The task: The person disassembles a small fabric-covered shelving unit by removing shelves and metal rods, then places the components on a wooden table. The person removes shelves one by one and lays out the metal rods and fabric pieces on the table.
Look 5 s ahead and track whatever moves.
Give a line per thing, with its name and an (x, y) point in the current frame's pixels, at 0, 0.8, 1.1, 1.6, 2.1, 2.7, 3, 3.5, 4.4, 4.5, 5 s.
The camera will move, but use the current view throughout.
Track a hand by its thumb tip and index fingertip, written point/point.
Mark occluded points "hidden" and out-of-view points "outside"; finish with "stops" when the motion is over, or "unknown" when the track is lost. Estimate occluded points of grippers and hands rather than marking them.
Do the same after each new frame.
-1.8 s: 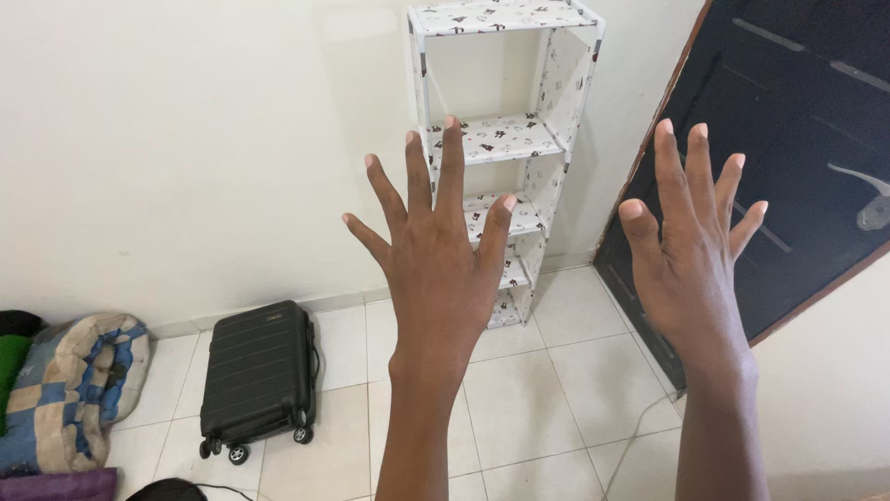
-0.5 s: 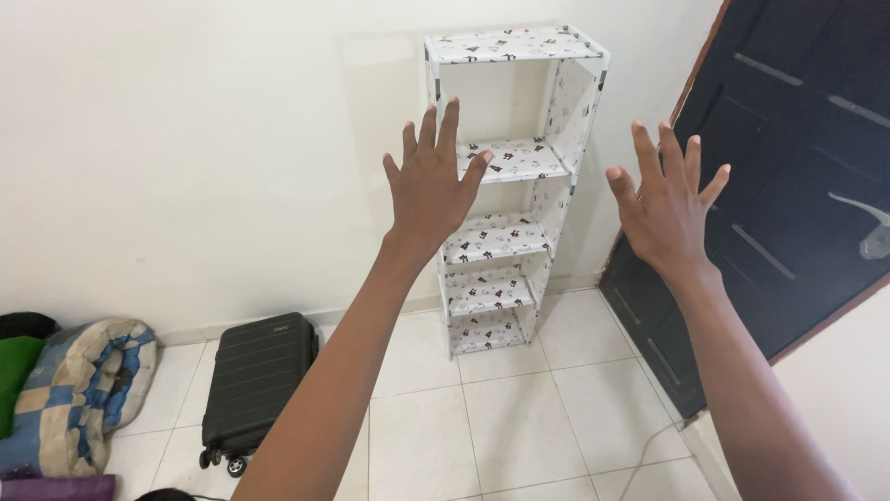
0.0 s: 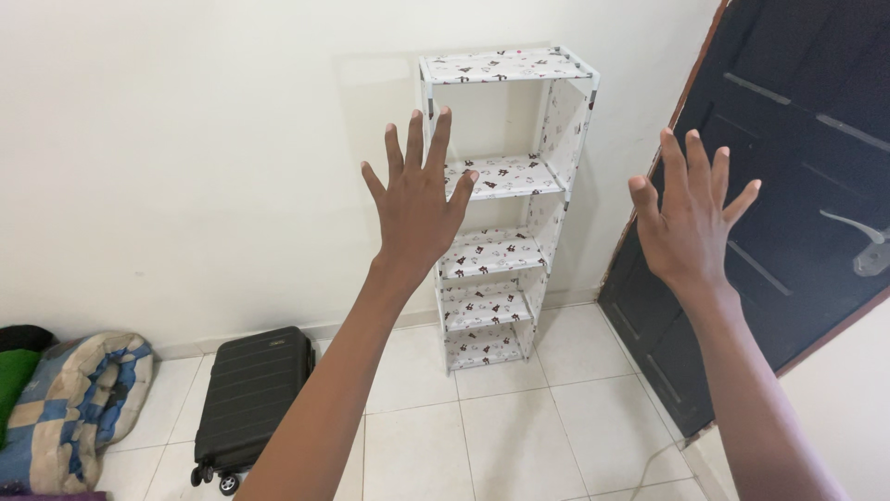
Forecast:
bear-print fabric shelf panel: (505, 65) (505, 65) (505, 65) (505, 65) (505, 65) (505, 65) (505, 65) (485, 81) (470, 55) stops
white plastic bracket with two inner metal rods: (426, 70) (426, 70) (426, 70) (426, 70) (426, 70) (426, 70) (426, 70) (407, 77) (394, 64) stops
left hand: (474, 173)/(443, 111) (416, 144)/(396, 92) (389, 99)/(378, 56) (395, 85)/(386, 77) (409, 101)/(407, 100) (412, 106)/(419, 116) (410, 103)/(418, 115) (412, 108)/(421, 111) (403, 95)/(410, 106) (401, 91)/(409, 100) (403, 89)/(408, 94)
right hand: (636, 178)/(667, 134) (560, 165)/(584, 118) (509, 114)/(532, 70) (471, 79)/(475, 42) (412, 98)/(402, 87) (400, 99)/(404, 99) (400, 96)/(399, 92) (408, 105)/(405, 99) (402, 91)/(399, 90) (402, 91)/(397, 89) (401, 85)/(394, 82)

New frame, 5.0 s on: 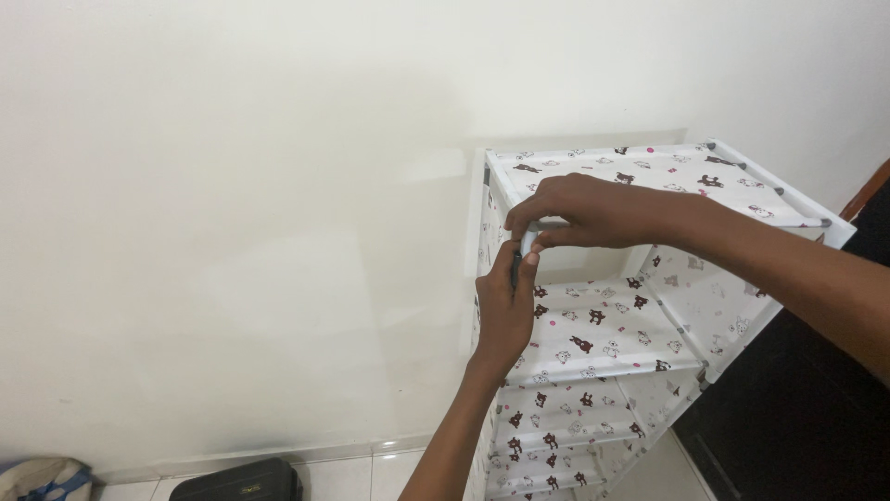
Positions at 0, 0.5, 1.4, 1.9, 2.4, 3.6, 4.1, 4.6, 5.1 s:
bear-print fabric shelf panel: (651, 175) (651, 180) (641, 191) (575, 202) (605, 182) (596, 195) (555, 208) (581, 247) (524, 220)
white plastic bracket with two inner metal rods: (505, 186) (507, 187) (535, 197) stops
white plastic bracket with two outer metal rods: (777, 182) (777, 182) (777, 182) (711, 167) (742, 157) (732, 163) (720, 195) (702, 206) (690, 218)
left hand: (533, 252)/(532, 249) (535, 255)/(516, 242) (799, 237)/(821, 168) (777, 267)/(768, 240) (806, 267)/(802, 235) (775, 239)/(792, 218) (703, 134)/(687, 132) (655, 144)/(634, 146) (651, 160)/(627, 155)
right hand: (532, 249)/(513, 236) (542, 251)/(521, 218) (840, 238)/(880, 212) (782, 255)/(766, 258) (800, 248)/(784, 243) (779, 250)/(763, 248) (771, 200)/(750, 194) (690, 172)/(676, 157) (640, 175)/(631, 175)

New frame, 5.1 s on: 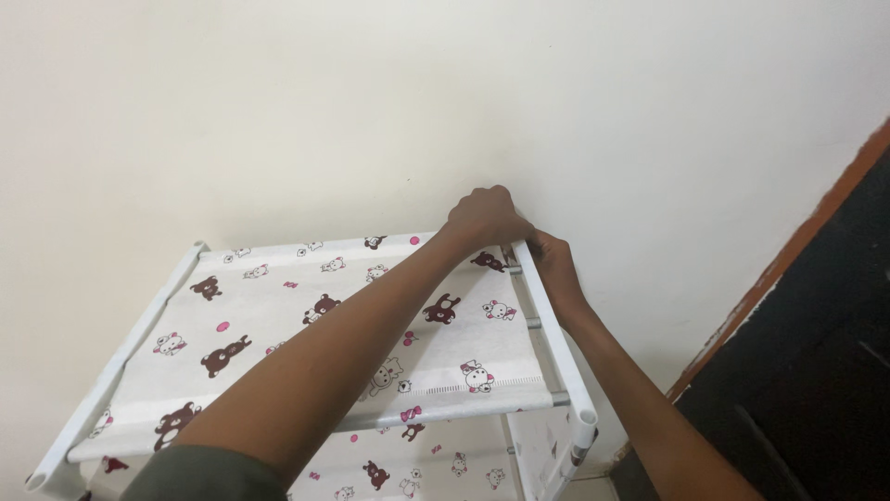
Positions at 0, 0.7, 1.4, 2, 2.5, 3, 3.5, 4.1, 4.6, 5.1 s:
bear-print fabric shelf panel: (306, 327) (330, 322) (312, 320) (299, 350) (299, 350) (299, 350) (324, 428) (351, 422) (358, 399) (343, 394)
white plastic bracket with two inner metal rods: (128, 348) (128, 348) (128, 348) (128, 348) (128, 348) (128, 348) (125, 438) (159, 436) (170, 443) (143, 440)
white plastic bracket with two outer metal rods: (551, 323) (530, 324) (521, 318) (525, 352) (525, 352) (525, 352) (525, 352) (548, 376) (534, 295) (537, 340)
left hand: (523, 234)/(503, 223) (521, 250)/(495, 225) (508, 232)/(487, 232) (505, 261)/(481, 256) (340, 225)/(334, 214) (209, 278)/(227, 280) (277, 306)/(296, 296) (290, 309)/(306, 302) (296, 319)/(309, 310) (282, 321)/(292, 301)
right hand: (515, 250)/(506, 249) (501, 262)/(495, 256) (502, 254)/(498, 249) (509, 261)/(502, 249) (412, 218)/(412, 203) (229, 287)/(251, 277) (247, 300)/(287, 289) (271, 293)/(312, 307) (272, 300)/(312, 310) (268, 283)/(311, 294)

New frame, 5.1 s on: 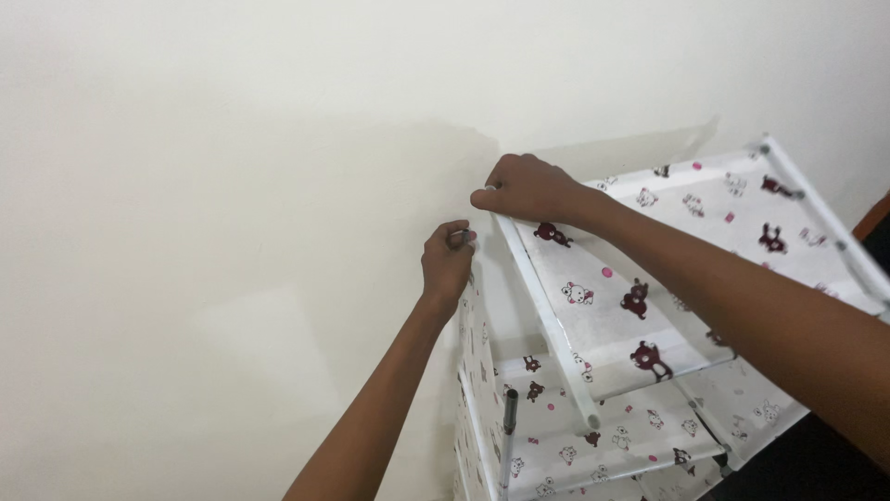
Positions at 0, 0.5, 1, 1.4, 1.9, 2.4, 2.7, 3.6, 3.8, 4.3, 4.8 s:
bear-print fabric shelf panel: (674, 271) (707, 240) (634, 192) (678, 196) outside outside outside hidden hidden hidden hidden
white plastic bracket with two inner metal rods: (544, 306) (562, 265) (479, 206) (502, 192) (746, 195) outside outside hidden hidden hidden hidden
white plastic bracket with two outer metal rods: (832, 223) (873, 229) (812, 177) (862, 205) outside outside hidden hidden hidden hidden hidden
left hand: (470, 240)/(469, 224) (564, 188)/(559, 178) (478, 143)/(489, 136) (482, 136)/(508, 149) (742, 270)/(665, 175) outside outside unknown
right hand: (482, 201)/(520, 210) (508, 130)/(556, 158) (817, 192)/(836, 177) (880, 250)/(881, 233) outside outside unknown

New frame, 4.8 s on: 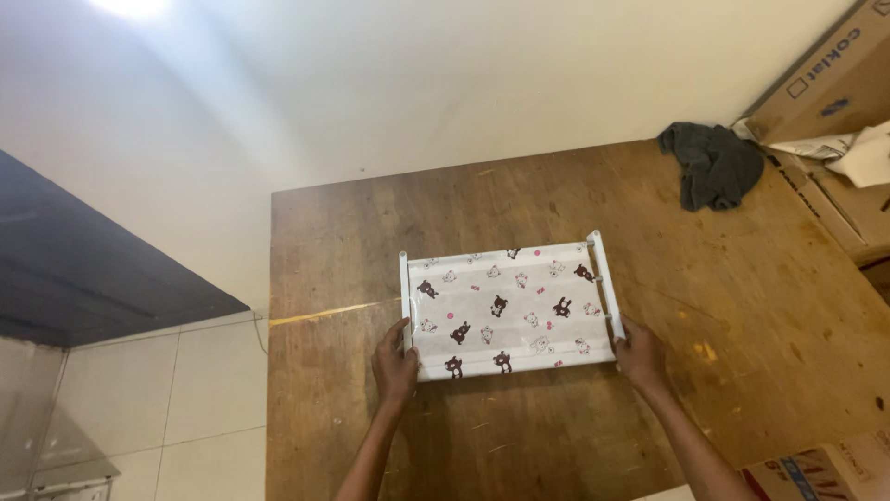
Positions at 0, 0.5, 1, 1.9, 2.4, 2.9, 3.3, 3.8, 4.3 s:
bear-print fabric shelf panel: (506, 310) (511, 315) (526, 306) (537, 289) (542, 299) (545, 300) (549, 301) (549, 299) (548, 293)
white plastic bracket with two inner metal rods: (406, 309) (414, 305) (437, 324) (440, 303) (445, 313) (449, 315) (452, 313) (449, 317) (448, 321)
white plastic bracket with two outer metal rods: (609, 295) (603, 296) (617, 281) (631, 276) stops
left hand: (411, 350)/(405, 318) (440, 333)/(407, 303) (429, 357)/(418, 340) (472, 350)/(460, 334) (485, 353)/(469, 337) (482, 357)/(464, 334) (479, 355)/(468, 344) (465, 344)/(460, 351) (458, 348)/(451, 360)
right hand: (618, 339)/(619, 318) (582, 302)/(601, 272) (601, 292)/(610, 260) (495, 345)/(464, 322) (484, 350)/(466, 325) (495, 347)/(469, 324) (500, 343)/(471, 323) (505, 343)/(473, 323) (516, 361)/(476, 328)

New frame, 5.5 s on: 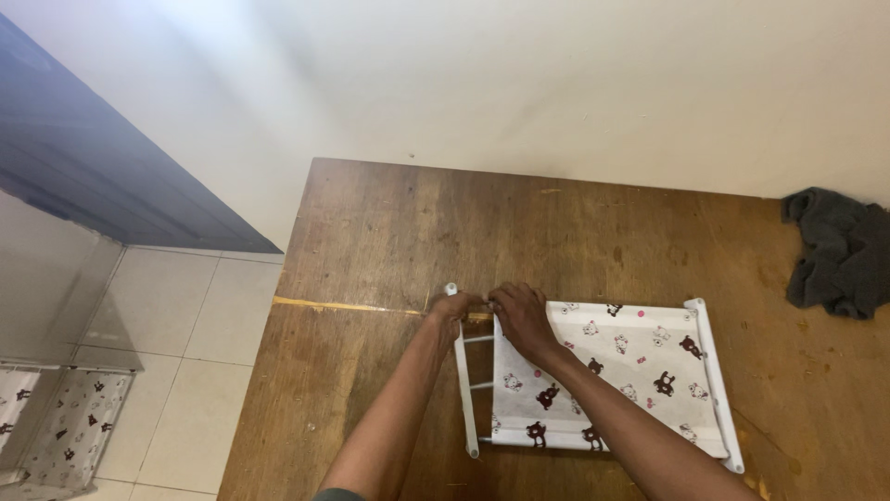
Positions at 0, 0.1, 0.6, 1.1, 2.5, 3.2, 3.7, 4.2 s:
bear-print fabric shelf panel: (609, 376) (612, 379) (618, 384) (612, 395) (575, 378) (432, 338) (437, 289) (534, 297)
white plastic bracket with two inner metal rods: (463, 370) (461, 371) (472, 400) (366, 414) outside stops
white plastic bracket with two outer metal rods: (718, 383) (718, 383) (718, 383) (718, 383) (766, 410) (777, 408) (809, 433) (825, 440)
left hand: (483, 291)/(479, 298) (478, 295)/(470, 300) (466, 326)/(454, 300) (383, 323)/(369, 301) (460, 350)/(458, 345) (303, 285)/(306, 269) (326, 245)/(328, 211) (416, 240)/(422, 213)
right hand: (494, 304)/(492, 298) (498, 306)/(495, 299) (504, 317)/(506, 294) (624, 380)/(631, 351) (768, 444)/(767, 429) (772, 426)/(771, 415) (741, 369)/(783, 342) (688, 336)/(682, 305)

